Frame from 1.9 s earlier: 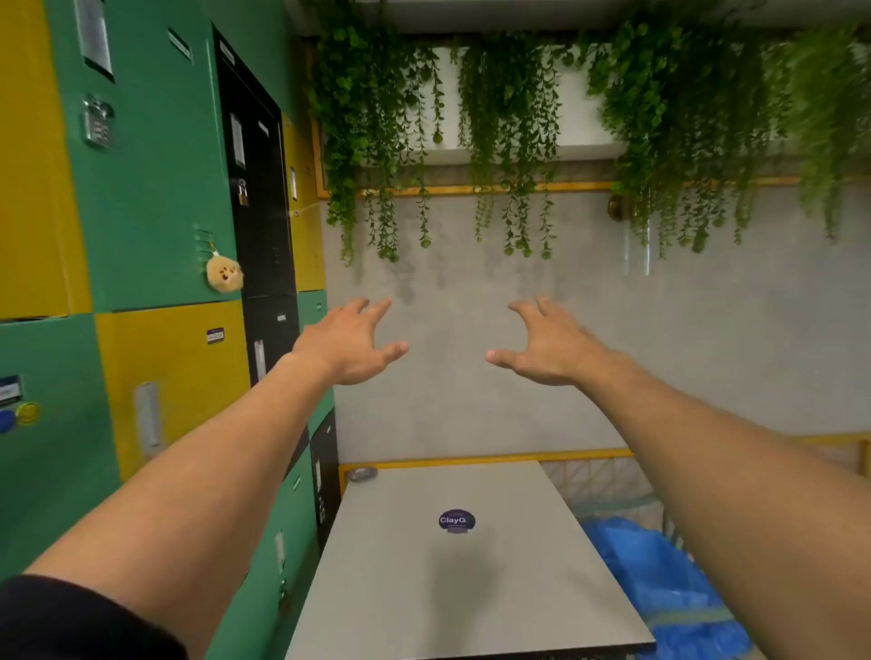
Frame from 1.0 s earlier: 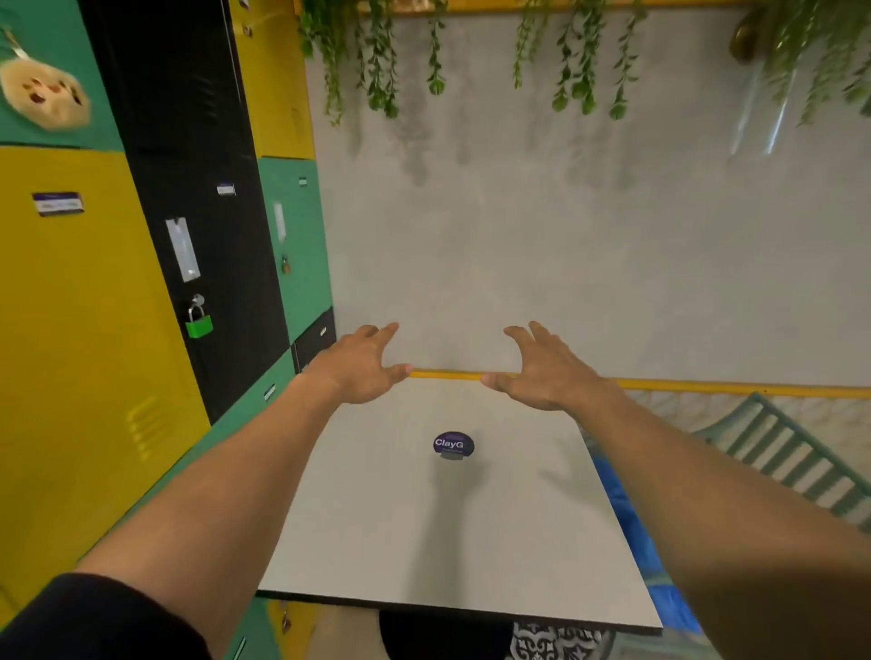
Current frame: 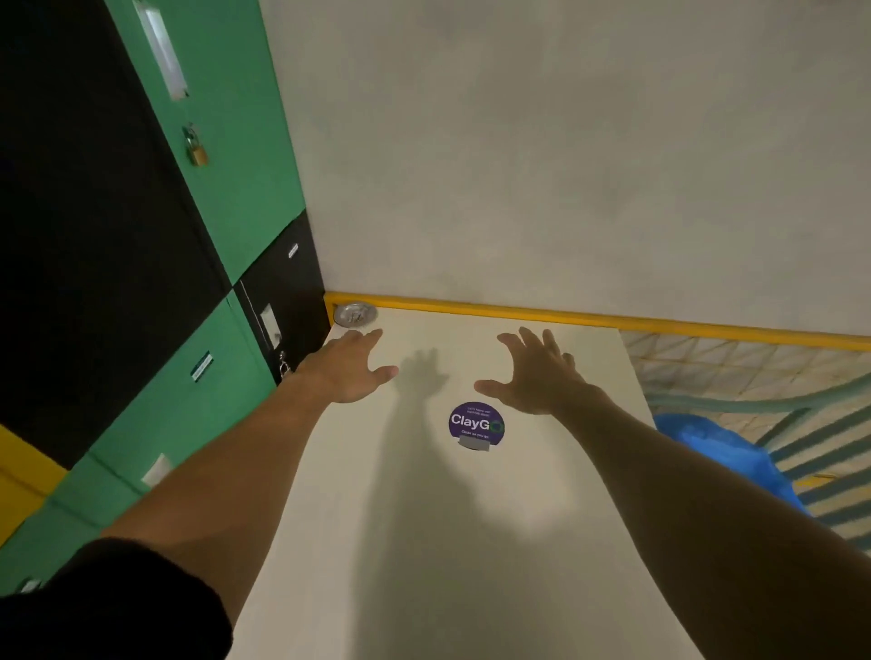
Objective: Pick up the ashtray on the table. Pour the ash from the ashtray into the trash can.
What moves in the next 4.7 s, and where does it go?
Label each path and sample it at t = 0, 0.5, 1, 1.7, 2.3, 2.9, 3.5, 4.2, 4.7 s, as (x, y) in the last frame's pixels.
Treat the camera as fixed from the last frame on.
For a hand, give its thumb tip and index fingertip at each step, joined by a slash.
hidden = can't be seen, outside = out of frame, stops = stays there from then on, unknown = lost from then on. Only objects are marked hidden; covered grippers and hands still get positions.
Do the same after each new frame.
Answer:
round metal ashtray: (355, 314) (355, 314) (355, 314) (356, 318) (357, 318) (378, 308) (418, 296) (505, 316) (618, 370)
left hand: (395, 366)/(375, 328) (374, 335)/(356, 320) (348, 326)/(339, 326) (343, 329)/(336, 320) (344, 326)/(340, 315) (359, 314)/(361, 302) (395, 297)/(398, 288) (482, 311)/(485, 303) (591, 358)/(594, 348)
right hand: (474, 382)/(500, 334) (429, 350)/(447, 310) (390, 344)/(406, 313) (376, 355)/(391, 325) (375, 356)/(391, 325) (398, 301)/(402, 308) (440, 299)/(438, 297) (537, 323)/(533, 321) (651, 381)/(647, 379)

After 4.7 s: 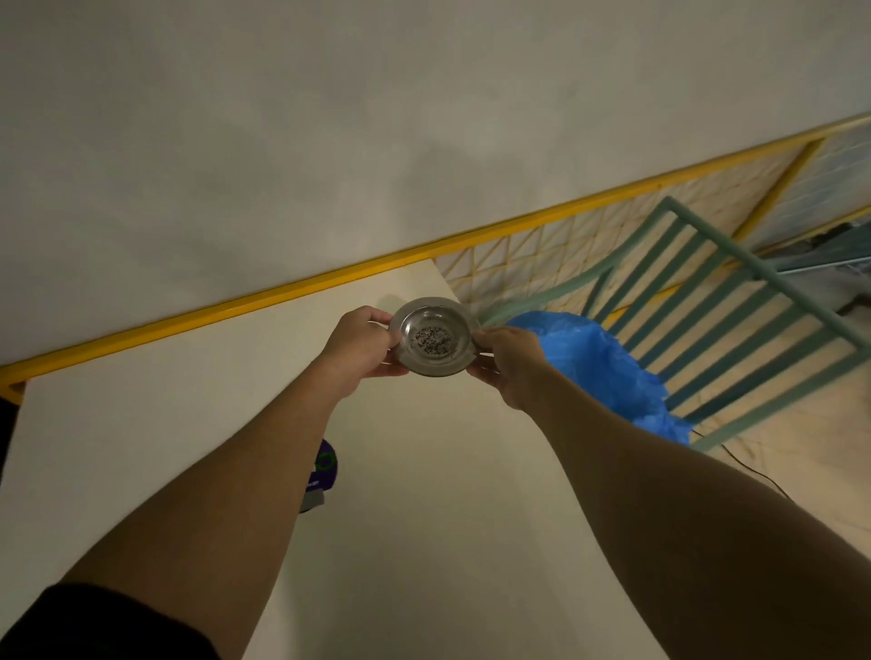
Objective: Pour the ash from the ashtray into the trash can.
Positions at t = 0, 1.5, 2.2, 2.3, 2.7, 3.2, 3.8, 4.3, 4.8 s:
round metal ashtray: (434, 337) (592, 364) (606, 353) (607, 350) (606, 349) (594, 351) stops
left hand: (394, 339)/(395, 323) (543, 379)/(523, 392) stops
right hand: (474, 338)/(469, 337) (619, 374)/(620, 373) (628, 362)/(628, 365) (630, 360)/(630, 361) (625, 356)/(622, 358) (610, 358)/(612, 365) stops

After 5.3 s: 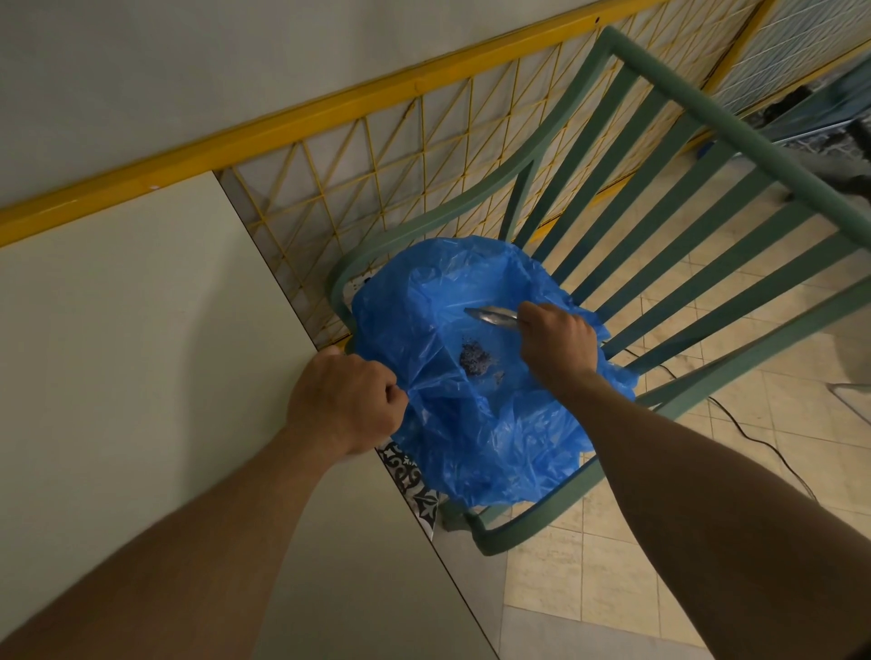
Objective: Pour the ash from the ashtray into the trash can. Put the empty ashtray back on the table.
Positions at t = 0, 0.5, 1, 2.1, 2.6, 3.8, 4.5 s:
round metal ashtray: (497, 316) (504, 315) (509, 321) (527, 320) (518, 317) (215, 576) outside
left hand: (399, 379)/(372, 408) (399, 381)/(373, 407) (400, 380)/(373, 408) (395, 382)/(372, 406) (385, 363)/(388, 354) (130, 576)/(142, 565) outside
right hand: (534, 323)/(530, 333) (547, 327)/(539, 329) (543, 330)/(538, 333) (561, 335)/(562, 335) (556, 331)/(559, 331) (285, 553)/(278, 554) outside

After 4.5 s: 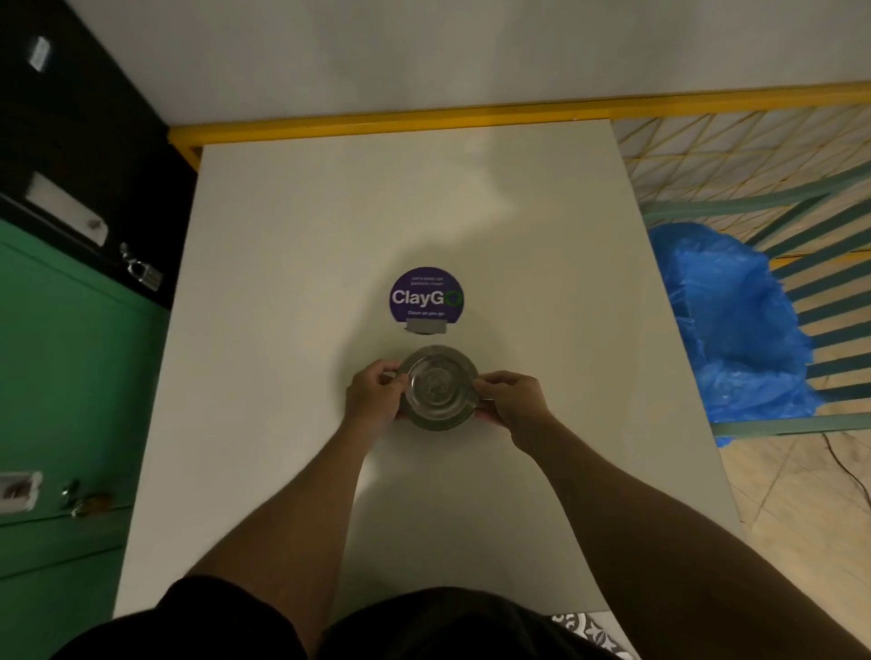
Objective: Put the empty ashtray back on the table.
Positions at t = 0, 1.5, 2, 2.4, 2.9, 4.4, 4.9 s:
round metal ashtray: (438, 388) (429, 406) (431, 406) (430, 408) (431, 407) (427, 297) (427, 296)
left hand: (405, 376)/(405, 371) (392, 382)/(394, 379) (388, 416)/(389, 413) (396, 423)/(388, 417) (399, 431)/(389, 418) (397, 309)/(392, 288) (391, 303)/(394, 282)
right hand: (473, 385)/(474, 386) (470, 414)/(470, 412) (466, 384)/(462, 381) (466, 403)/(467, 400) (461, 426)/(466, 416) (458, 310)/(464, 302) (470, 294)/(463, 281)

